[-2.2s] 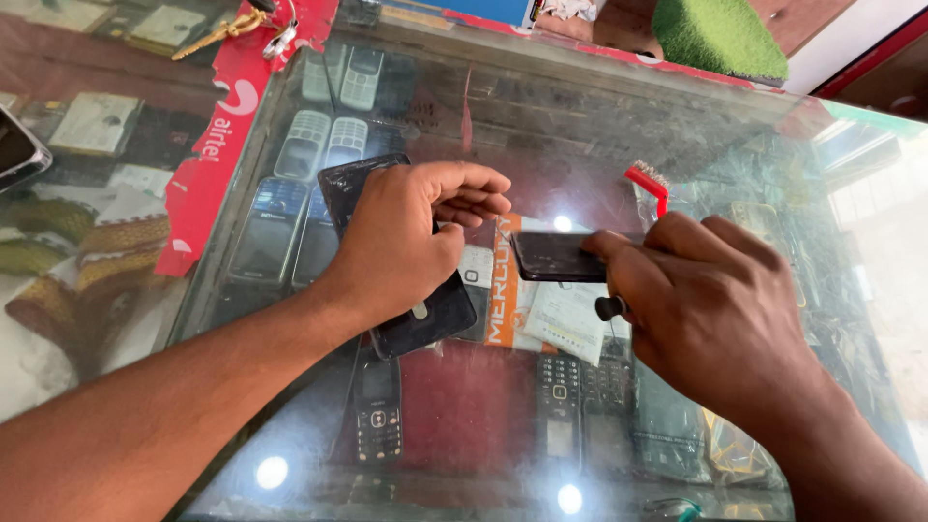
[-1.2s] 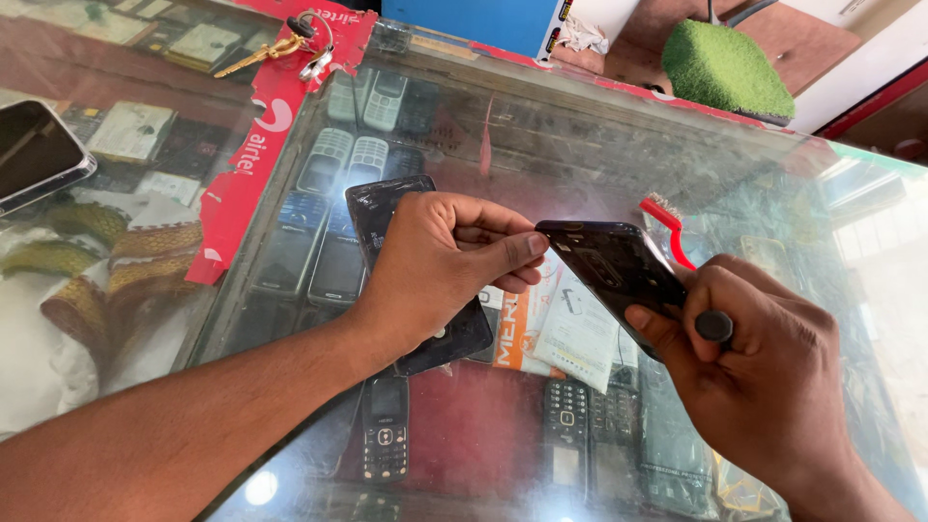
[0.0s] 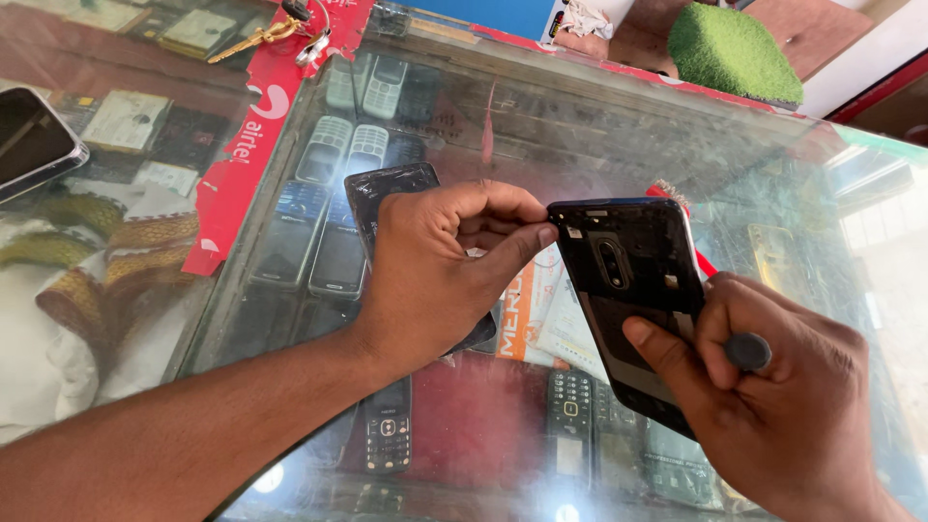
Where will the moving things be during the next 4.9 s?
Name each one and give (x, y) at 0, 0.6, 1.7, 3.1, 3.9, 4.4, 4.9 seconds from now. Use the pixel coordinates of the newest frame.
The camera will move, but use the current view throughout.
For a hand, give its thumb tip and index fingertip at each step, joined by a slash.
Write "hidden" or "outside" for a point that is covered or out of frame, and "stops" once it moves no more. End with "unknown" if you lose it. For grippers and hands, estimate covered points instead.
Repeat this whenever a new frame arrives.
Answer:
black smartphone with exposed back: (638, 304) (627, 305) (626, 309) (645, 291) (633, 297) (627, 285) (635, 266)
green precision screwdriver: (744, 345) (710, 373) (713, 377) (749, 323) (731, 350) (719, 362) (707, 320)
left hand: (545, 229)/(545, 216) (544, 230)/(543, 217) (544, 234)/(544, 223) (544, 250)/(554, 234) (537, 238)/(547, 230) (525, 265)/(529, 252) (498, 287)/(502, 279)
right hand: (647, 325)/(732, 373) (626, 330)/(706, 391) (627, 331)/(709, 395) (662, 313)/(749, 346) (648, 321)/(732, 360) (648, 323)/(728, 367) (655, 300)/(708, 323)

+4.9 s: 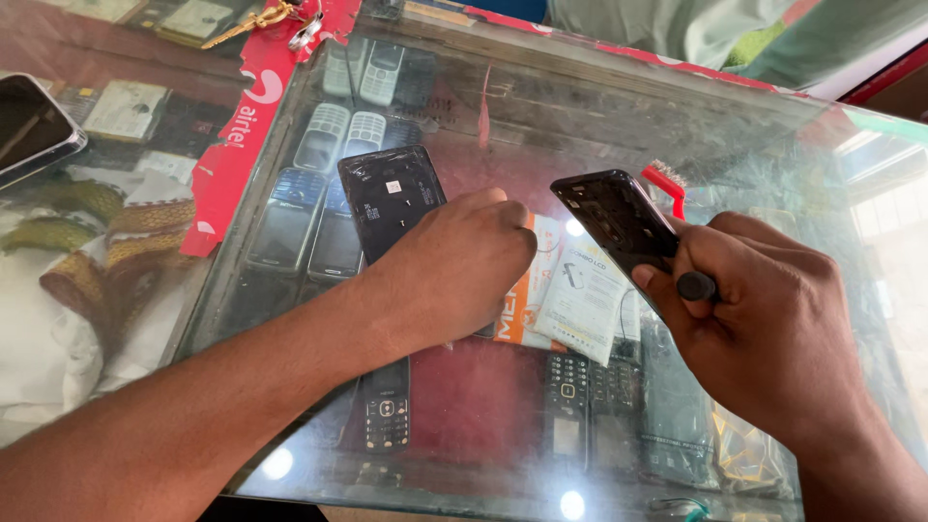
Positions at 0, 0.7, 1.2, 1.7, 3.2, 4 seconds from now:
black smartphone with exposed back: (626, 235) (640, 282) (641, 272) (635, 270) (636, 260) (643, 254)
green precision screwdriver: (697, 286) (742, 252) (753, 241) (753, 244) (749, 284) (787, 240)
left hand: (493, 261)/(497, 255) (455, 174)/(453, 171) (531, 217)/(530, 191) (520, 211)/(523, 189) (521, 236)/(532, 202) (561, 269)/(577, 224)
right hand: (647, 268)/(698, 288) (658, 281)/(753, 290) (659, 278)/(750, 278) (656, 279)/(746, 288) (653, 274)/(740, 299) (675, 263)/(766, 281)

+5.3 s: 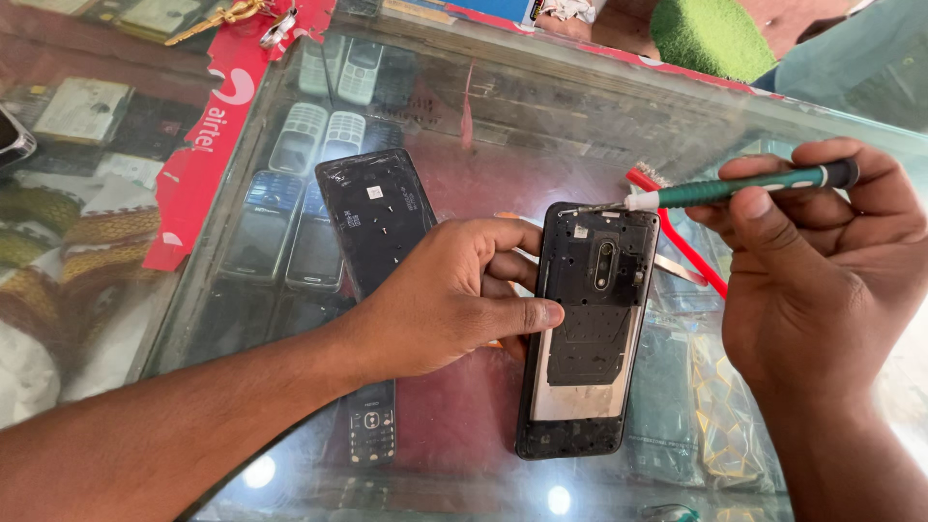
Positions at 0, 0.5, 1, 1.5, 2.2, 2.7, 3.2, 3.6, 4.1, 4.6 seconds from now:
right hand: (755, 193)/(801, 171) (757, 196)/(808, 167) (752, 204)/(811, 178) (757, 206)/(813, 179) (755, 209)/(812, 186) (756, 208)/(813, 184) (755, 211)/(812, 187) (759, 212)/(816, 188) stops

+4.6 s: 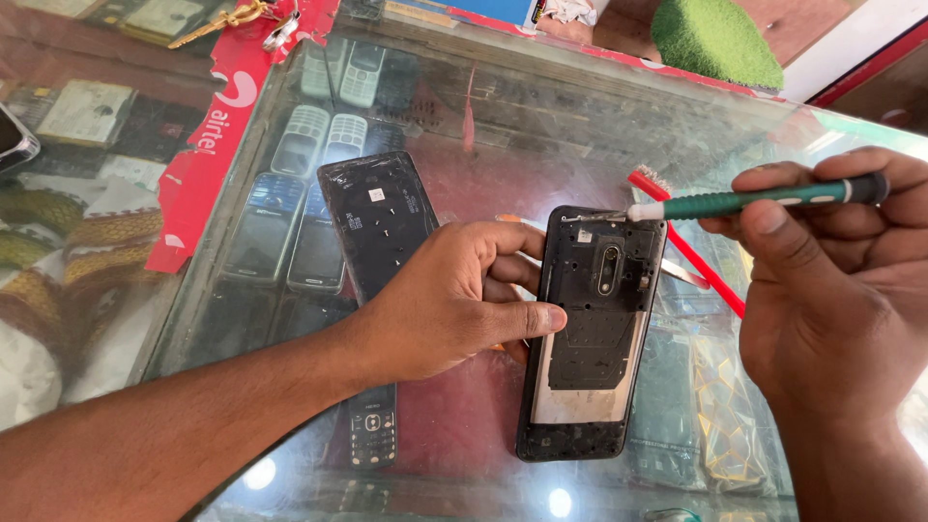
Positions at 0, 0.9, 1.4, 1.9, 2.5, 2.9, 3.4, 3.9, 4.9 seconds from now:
black smartphone with exposed back: (592, 334) (583, 327) (594, 348) (594, 363) (604, 264) (612, 291) (595, 297) (609, 273) (614, 263)
green precision screwdriver: (731, 203) (759, 188) (753, 223) (749, 227) (664, 249) (698, 270) (675, 282) (697, 242) (721, 245)
left hand: (554, 318)/(564, 268) (551, 300)/(560, 261) (562, 331)/(572, 273) (561, 344)/(577, 289) (520, 275)/(540, 222) (427, 211)/(475, 213) (440, 227)/(481, 229) (491, 270)/(500, 242) (500, 241)/(506, 220)
right hand: (769, 214)/(828, 190) (794, 196)/(859, 168) (777, 233)/(840, 190) (778, 226)/(839, 187) (610, 322)/(623, 283) (643, 316)/(628, 285) (654, 312)/(622, 288) (638, 315)/(643, 276) (642, 310)/(660, 268)

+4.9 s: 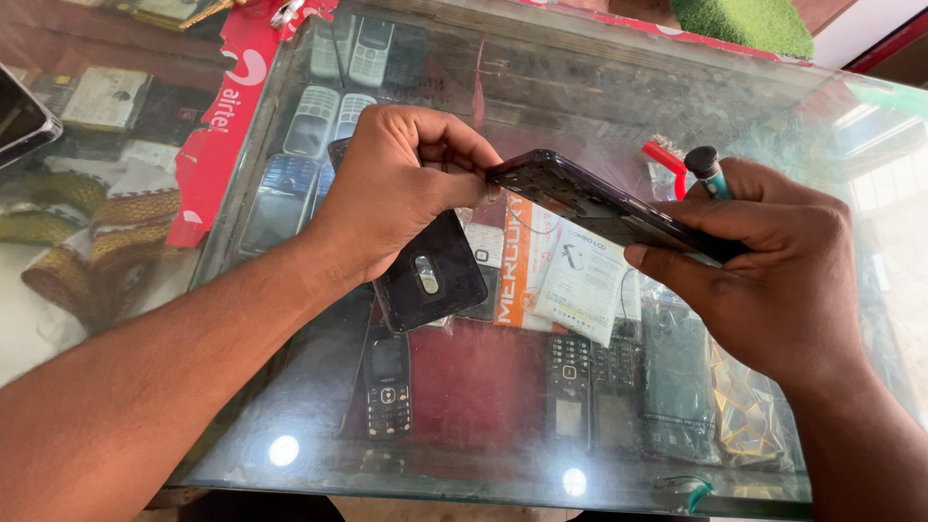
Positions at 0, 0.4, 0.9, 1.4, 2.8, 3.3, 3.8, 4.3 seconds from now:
black smartphone with exposed back: (609, 209) (607, 210) (606, 216) (534, 268) (610, 203) (626, 193) (623, 195) (614, 206)
green precision screwdriver: (716, 186) (713, 187) (717, 196) (636, 262) (711, 178) (742, 176) (744, 184) (740, 195)
left hand: (498, 192)/(502, 171) (497, 188)/(501, 167) (490, 187)/(494, 168) (401, 147)/(410, 140) (456, 161)/(483, 142) (502, 156)/(507, 147) (493, 154)/(503, 145) (494, 164)/(499, 151)
right hand: (639, 257)/(656, 213) (636, 255)/(653, 212) (633, 254)/(649, 206) (592, 276)/(562, 257) (624, 252)/(641, 212) (639, 236)/(663, 199) (643, 234)/(670, 201) (633, 240)/(661, 203)

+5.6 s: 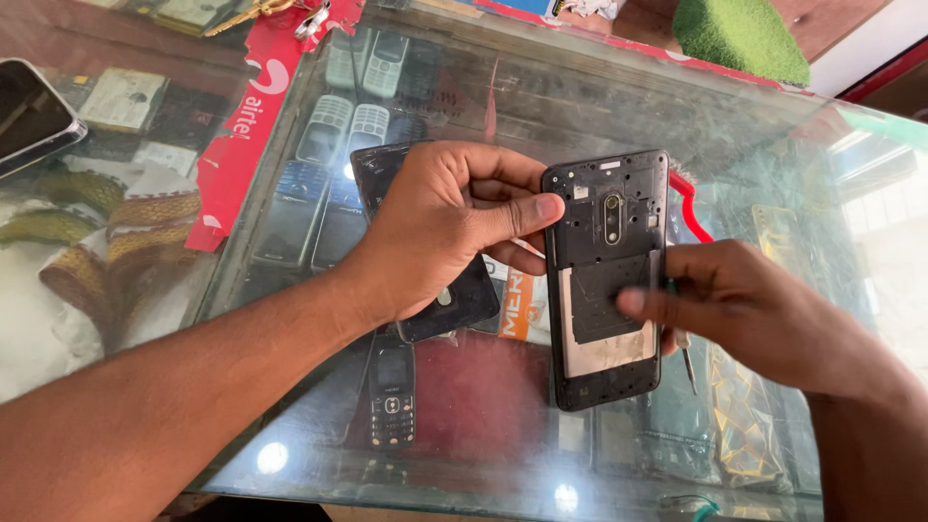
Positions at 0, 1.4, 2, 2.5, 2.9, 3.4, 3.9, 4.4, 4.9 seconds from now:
black smartphone with exposed back: (606, 280) (604, 336) (602, 337) (600, 335) (592, 318) (592, 319) (592, 319) (616, 301) (625, 243)
green precision screwdriver: (676, 312) (704, 190) (707, 189) (722, 188) (756, 168) (689, 257) (673, 274) (832, 204) (722, 306)
left hand: (550, 205)/(562, 195) (570, 246)/(581, 239) (569, 244)/(579, 235) (567, 244)/(578, 236) (561, 225)/(564, 223) (561, 226)/(563, 222) (563, 227)/(563, 221) (563, 228)/(577, 207) (546, 215)/(563, 172)
right hand: (638, 296)/(631, 297) (715, 183)/(774, 147) (716, 182)/(780, 143) (727, 184)/(810, 154) (731, 183)/(783, 174) (664, 251)/(734, 234) (639, 272)/(708, 267) (857, 184)/(827, 191) (648, 261)/(729, 294)

